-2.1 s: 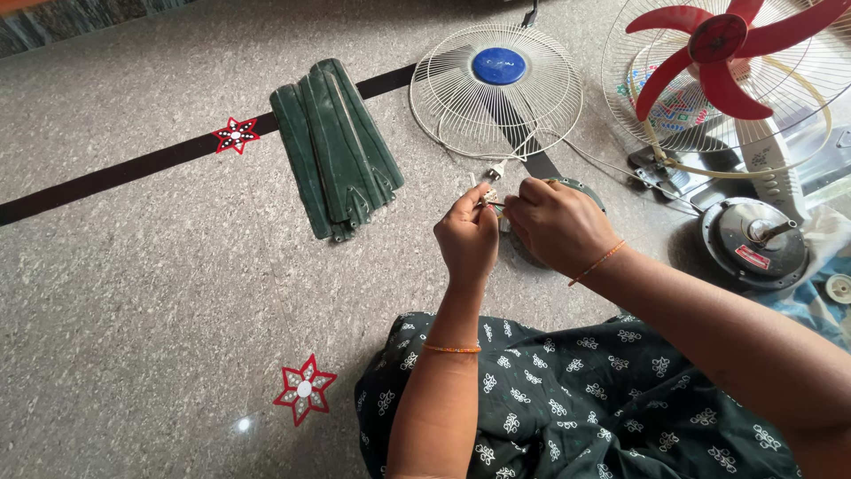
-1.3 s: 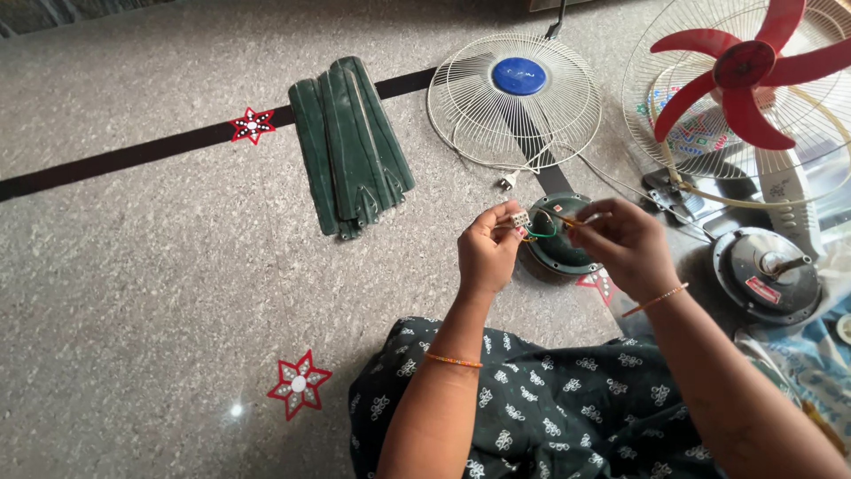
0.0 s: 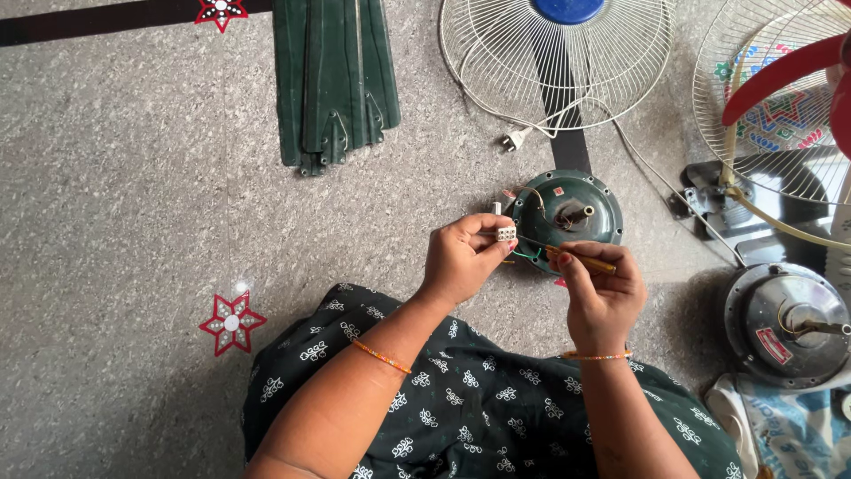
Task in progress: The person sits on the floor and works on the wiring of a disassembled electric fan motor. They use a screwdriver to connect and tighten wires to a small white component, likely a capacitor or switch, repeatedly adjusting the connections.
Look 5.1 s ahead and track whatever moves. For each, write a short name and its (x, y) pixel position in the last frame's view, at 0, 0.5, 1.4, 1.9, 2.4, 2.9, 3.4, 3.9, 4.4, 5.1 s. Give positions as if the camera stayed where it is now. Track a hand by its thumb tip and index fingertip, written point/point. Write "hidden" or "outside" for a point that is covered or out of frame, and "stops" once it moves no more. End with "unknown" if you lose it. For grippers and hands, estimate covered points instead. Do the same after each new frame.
white terminal connector with wires: (507, 234) (506, 233) (502, 231) (505, 234) (504, 236) (502, 232) (509, 237) (518, 245) (533, 256) (526, 243)
amber-handled screwdriver: (569, 255) (551, 251) (535, 258) (533, 253) (535, 254) (532, 252) (569, 248) (582, 225) (575, 223) (579, 241)
left hand: (510, 242)/(509, 225) (507, 241)/(508, 224) (505, 237)/(505, 221) (507, 239)/(508, 222) (506, 241)/(506, 225) (505, 237)/(504, 224) (518, 247)/(516, 220) (514, 250)/(529, 219) (518, 261)/(542, 239) (508, 234)/(525, 223)
right hand: (571, 256)/(579, 251) (561, 256)/(573, 249) (542, 268)/(545, 255) (543, 265)/(539, 248) (540, 259)/(544, 251) (537, 259)/(533, 251) (564, 254)/(567, 246) (573, 249)/(565, 236) (554, 256)/(557, 234) (551, 263)/(559, 256)

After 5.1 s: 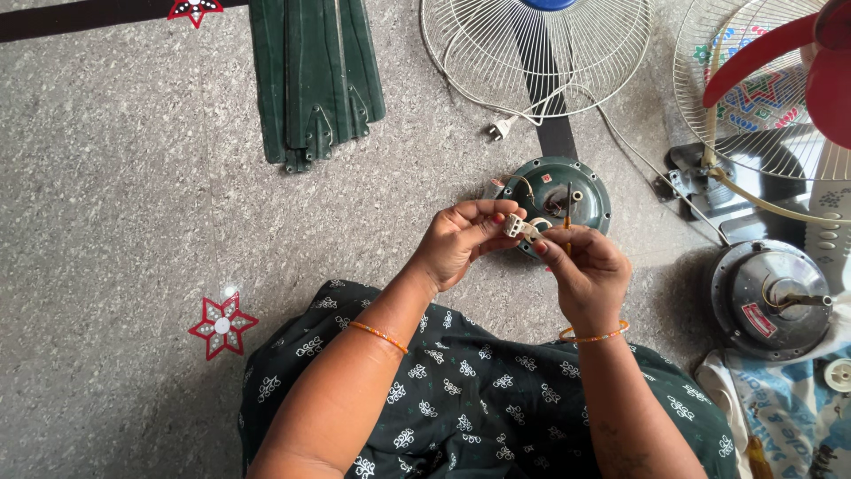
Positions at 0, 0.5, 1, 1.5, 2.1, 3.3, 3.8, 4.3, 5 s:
white terminal connector with wires: (516, 226) (511, 229) (513, 228) (517, 224) (515, 230) (527, 247) (529, 256) (515, 242) (465, 212)
amber-handled screwdriver: (568, 222) (557, 224) (558, 218) (544, 224) (538, 225) (541, 228) (547, 233) (540, 235) (509, 280)
left hand: (497, 218)/(514, 207) (493, 220)/(504, 207) (490, 214)/(494, 190) (497, 218)/(496, 189) (500, 216)/(499, 189) (516, 234)/(517, 217) (515, 241)/(518, 228) (498, 239)/(503, 217) (462, 211)/(457, 192)
right hand: (542, 245)/(549, 238) (535, 251)/(540, 243) (544, 240)/(543, 236) (545, 234)/(539, 228) (543, 233)/(534, 233) (549, 249)/(541, 247) (552, 258)/(547, 252) (541, 254)/(539, 255) (503, 284)/(500, 282)

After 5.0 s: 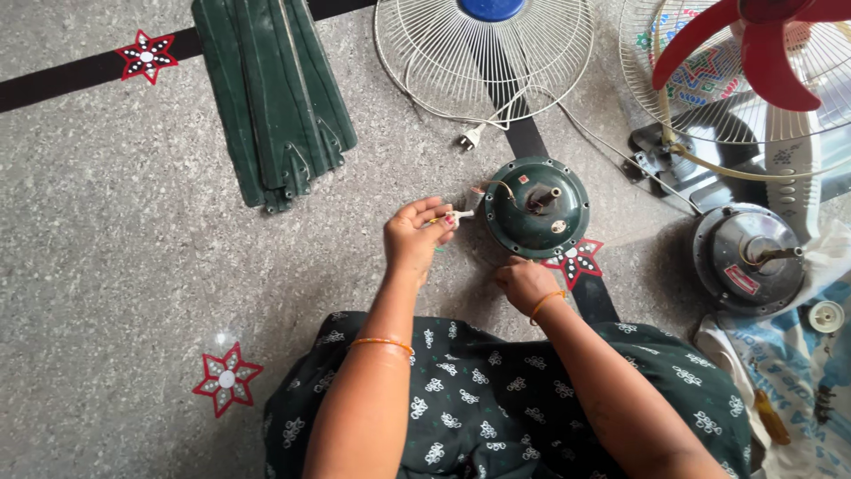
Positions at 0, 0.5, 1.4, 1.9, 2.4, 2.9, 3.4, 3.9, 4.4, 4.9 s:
white terminal connector with wires: (452, 218) (455, 211) (462, 215) (496, 215) (515, 218) (507, 220) (503, 222) (494, 224) (483, 219) (481, 227)
grey cylindrical capacitor with leads: (475, 196) (475, 196) (477, 214) (527, 196) (529, 192) (519, 203) (518, 208) (514, 207) (513, 209) (510, 196)
left hand: (449, 218)/(441, 201) (446, 212)/(440, 197) (453, 217)/(447, 200) (487, 217)/(481, 200) (511, 222)/(505, 203) (503, 222)/(496, 208) (500, 225)/(499, 216) (488, 230)/(498, 210) (474, 225)/(479, 213) (480, 229)/(480, 218)
right hand: (498, 282)/(494, 281) (503, 262)/(499, 244) (533, 214)/(530, 216) (560, 203)/(553, 202) (544, 218)/(536, 215) (540, 220)/(534, 216) (539, 224)/(534, 222) (537, 226)/(532, 226) (539, 216)/(533, 216) (542, 212)/(540, 212)

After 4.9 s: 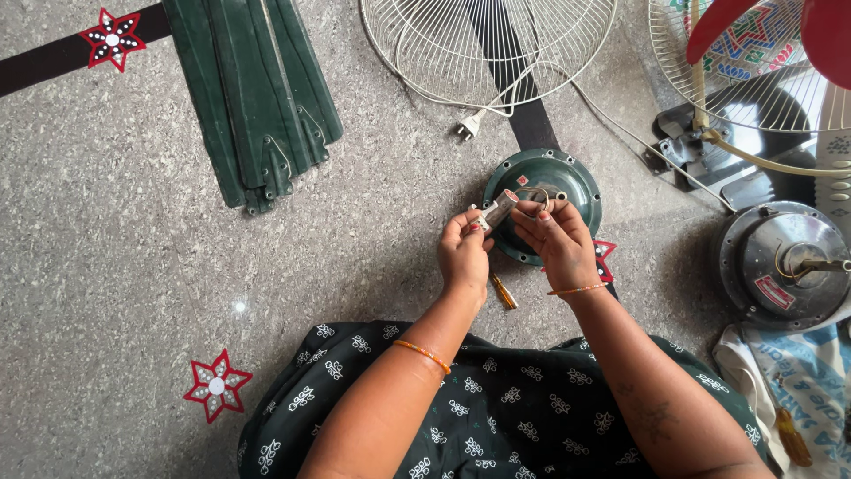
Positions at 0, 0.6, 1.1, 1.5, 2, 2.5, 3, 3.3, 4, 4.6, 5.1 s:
white terminal connector with wires: (480, 222) (485, 220) (486, 216) (496, 218) (505, 214) (507, 215) (507, 216) (513, 217) stops
grey cylindrical capacitor with leads: (500, 209) (499, 199) stops
left hand: (479, 225)/(480, 212) (478, 224)/(482, 212) (481, 223)/(486, 209) (495, 221)/(498, 210) (504, 223)/(507, 209) (504, 221)/(506, 210) (503, 216)/(507, 207) (511, 217)/(510, 209) stops
right hand: (545, 212)/(543, 212) (534, 213)/(534, 212) (531, 216)/(527, 212) (533, 214)/(528, 208) (525, 219)/(520, 214) (521, 222)/(519, 214) (525, 221)/(518, 208) (528, 220)/(522, 208) stops

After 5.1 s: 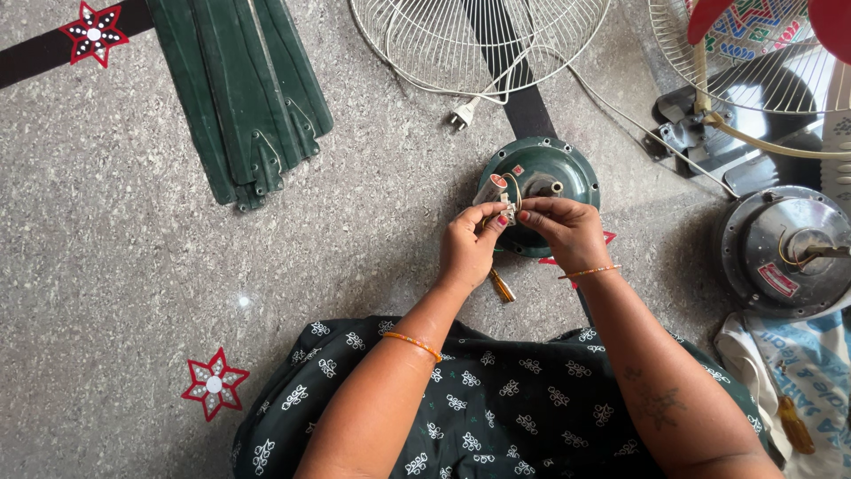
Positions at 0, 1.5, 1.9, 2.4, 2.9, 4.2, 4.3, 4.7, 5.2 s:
white terminal connector with wires: (509, 212) (511, 215) (512, 213) (511, 214) (508, 214) (482, 240) (481, 244) (499, 249) (497, 248)
left hand: (505, 218)/(504, 208) (507, 219)/(507, 210) (509, 218)/(508, 210) (509, 217)/(510, 211) (504, 216)/(507, 209) (475, 205)/(488, 206) (483, 211)/(493, 214) (504, 210)/(507, 216) (499, 213)/(502, 218)

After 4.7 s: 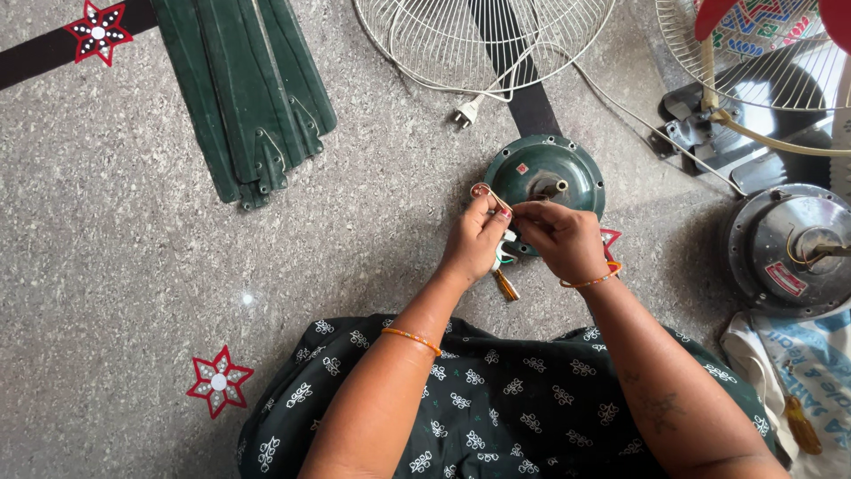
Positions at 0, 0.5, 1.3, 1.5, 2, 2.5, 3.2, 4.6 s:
white terminal connector with wires: (501, 249) (499, 247) (512, 232) (513, 224) (507, 219) stops
grey cylindrical capacitor with leads: (480, 196) (488, 191) (492, 193) (497, 191) (498, 192) (497, 191) (495, 182) (497, 179)
left hand: (506, 210)/(509, 216) (501, 213)/(504, 217) (516, 217)/(509, 215) (518, 230)/(506, 210) (500, 221)/(503, 211) (500, 216)/(505, 202) (506, 227)/(501, 215) (509, 224)/(507, 213)

